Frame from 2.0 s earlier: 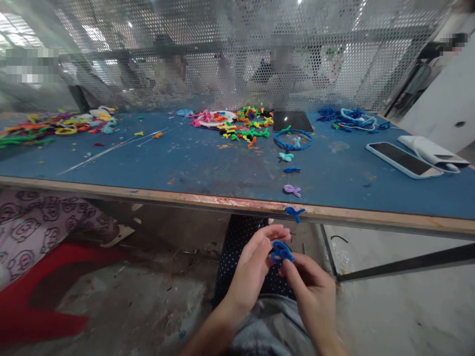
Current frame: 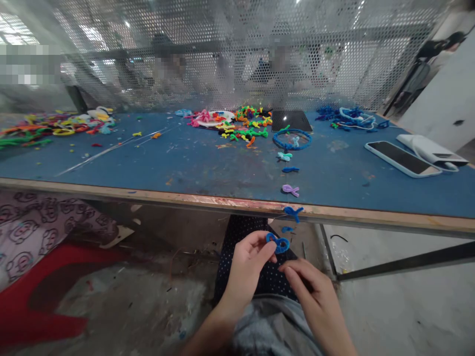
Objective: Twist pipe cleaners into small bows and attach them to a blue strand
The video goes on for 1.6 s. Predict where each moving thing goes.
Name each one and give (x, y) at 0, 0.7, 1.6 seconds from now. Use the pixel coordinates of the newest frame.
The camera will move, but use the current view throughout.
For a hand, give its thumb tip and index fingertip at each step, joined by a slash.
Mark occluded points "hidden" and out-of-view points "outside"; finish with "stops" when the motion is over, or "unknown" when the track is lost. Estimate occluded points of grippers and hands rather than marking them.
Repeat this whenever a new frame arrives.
blue looped pipe cleaner ornament: (278, 243) (280, 243) (254, 248)
left hand: (277, 243)/(277, 242) (283, 243)/(283, 239) (258, 241)/(258, 243)
right hand: (287, 270)/(278, 274) (293, 249)/(287, 251) (271, 313)/(261, 312)

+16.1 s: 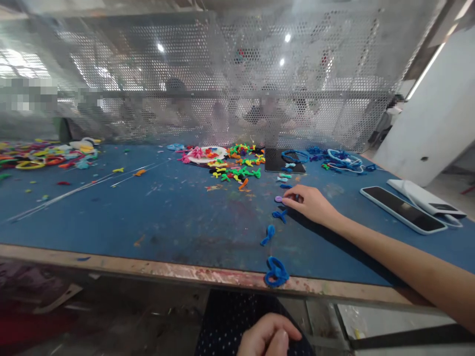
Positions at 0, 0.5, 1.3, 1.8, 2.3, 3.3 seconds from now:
blue looped pipe cleaner ornament: (276, 273) (276, 273) (276, 273) (276, 273) (276, 273) (283, 293)
small blue pipe cleaner twist: (268, 234) (268, 234) (268, 234) (278, 245) (280, 212) (279, 212)
blue pipe cleaner bow: (280, 215) (280, 215) (286, 205) (290, 202) stops
purple pipe cleaner bow: (280, 199) (283, 192) (288, 191) stops
right hand: (283, 200)/(284, 200) (286, 193)/(287, 197) (288, 207)/(288, 208) (286, 248)/(276, 252) (285, 213)/(279, 215) (298, 276)/(296, 281)

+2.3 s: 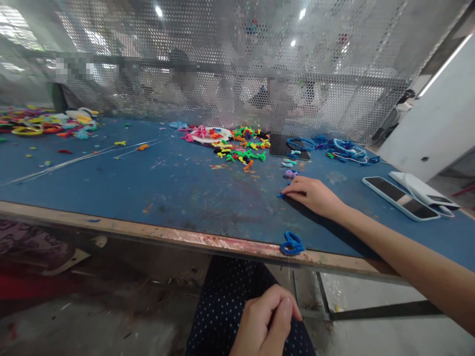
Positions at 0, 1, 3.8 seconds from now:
blue looped pipe cleaner ornament: (292, 244) (287, 252) (271, 183)
left hand: (295, 295)/(300, 327) (295, 298)/(301, 331) (274, 205)/(271, 218)
right hand: (288, 193)/(281, 195) (298, 244)/(295, 250) (295, 138)/(295, 141)

